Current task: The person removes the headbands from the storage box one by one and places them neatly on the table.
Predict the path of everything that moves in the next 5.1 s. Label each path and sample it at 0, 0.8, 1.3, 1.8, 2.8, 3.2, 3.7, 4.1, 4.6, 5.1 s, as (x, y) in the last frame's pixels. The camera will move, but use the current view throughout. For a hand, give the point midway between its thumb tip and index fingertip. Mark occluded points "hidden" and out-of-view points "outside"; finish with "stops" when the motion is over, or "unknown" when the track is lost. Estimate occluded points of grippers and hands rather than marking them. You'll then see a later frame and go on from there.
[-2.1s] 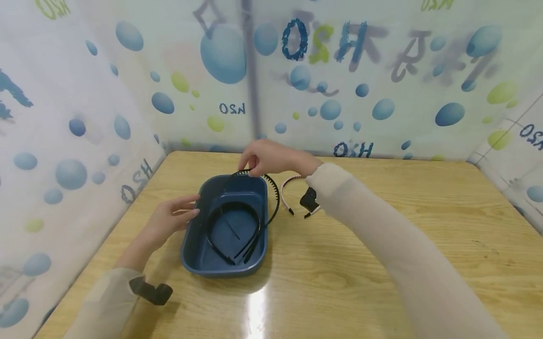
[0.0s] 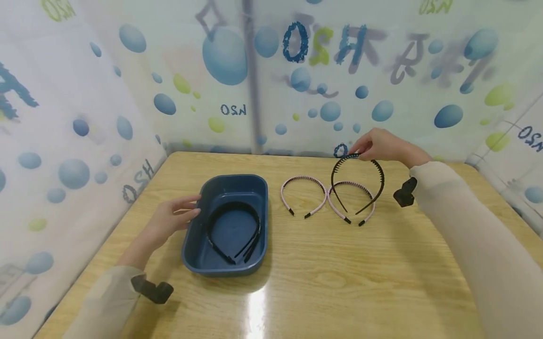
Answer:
black toothed headband: (357, 183) (376, 185) (381, 188) (389, 194) (388, 201) (388, 201) (387, 202) (393, 209) stops
right hand: (350, 156) (372, 163) (383, 168) (388, 175) (388, 186) (388, 188) (387, 188) (389, 181) (366, 171) (331, 169)

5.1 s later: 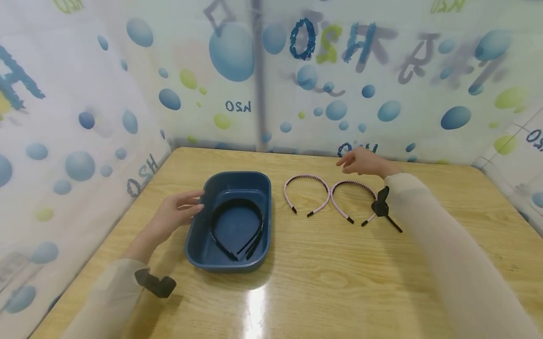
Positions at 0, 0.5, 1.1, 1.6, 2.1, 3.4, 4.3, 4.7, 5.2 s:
right hand: (336, 168) (311, 167) (274, 174) (256, 178) (244, 181) (222, 193) (229, 202) (229, 202) (228, 194)

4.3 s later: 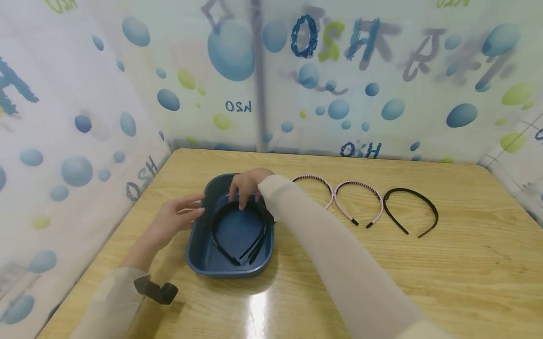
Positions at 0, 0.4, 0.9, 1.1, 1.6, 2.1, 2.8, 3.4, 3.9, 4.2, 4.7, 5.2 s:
thin black toothed headband: (238, 230) (238, 231) (238, 226) (238, 222) (236, 211) (257, 204) (300, 200) (319, 210) (314, 228) (311, 235) (306, 242) (304, 244)
right hand: (230, 205) (230, 205) (228, 196) (226, 192) (231, 179) (256, 172) (298, 169) (316, 180) (309, 198) (304, 206) (298, 212) (297, 215)

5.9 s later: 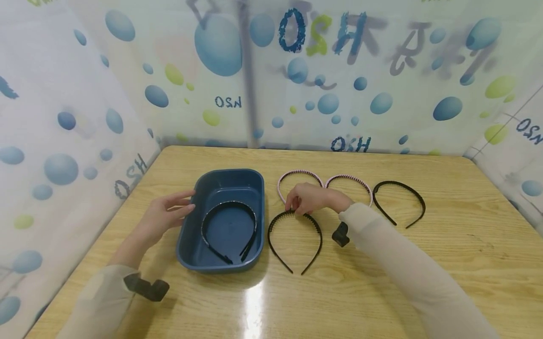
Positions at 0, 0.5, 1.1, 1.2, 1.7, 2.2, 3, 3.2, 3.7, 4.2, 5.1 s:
right hand: (286, 213) (286, 214) (280, 201) (277, 199) (263, 188) (250, 186) (240, 185) (236, 186) (227, 190) (219, 197) (217, 200)

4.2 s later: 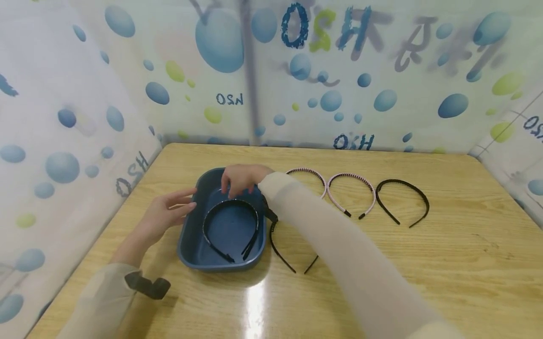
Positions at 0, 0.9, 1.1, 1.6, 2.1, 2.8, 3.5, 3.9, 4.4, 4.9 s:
black headband with silver decoration: (231, 229) (231, 229) (231, 229) (230, 230) (230, 230) (228, 229) (223, 226) (225, 223) (245, 215) (269, 204)
right hand: (221, 195) (219, 198) (221, 199) (222, 201) (226, 203) (224, 201) (216, 194) (219, 191) (237, 182) (263, 174)

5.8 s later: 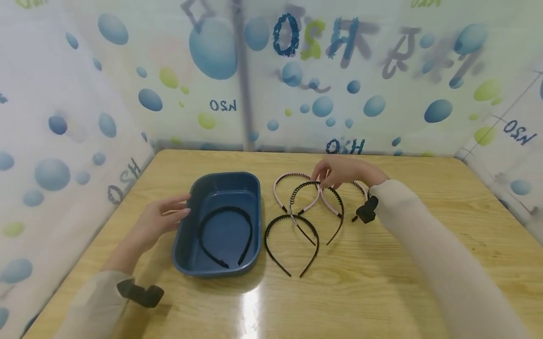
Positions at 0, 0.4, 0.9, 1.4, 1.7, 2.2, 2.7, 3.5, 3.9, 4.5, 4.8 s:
black headband with silver decoration: (316, 213) (336, 215) (352, 228) (353, 244) (352, 249) (350, 249) stops
right hand: (312, 184) (332, 187) (347, 200) (348, 213) (345, 218) (344, 220) (342, 223) (341, 224) (341, 219) (328, 204) (314, 199)

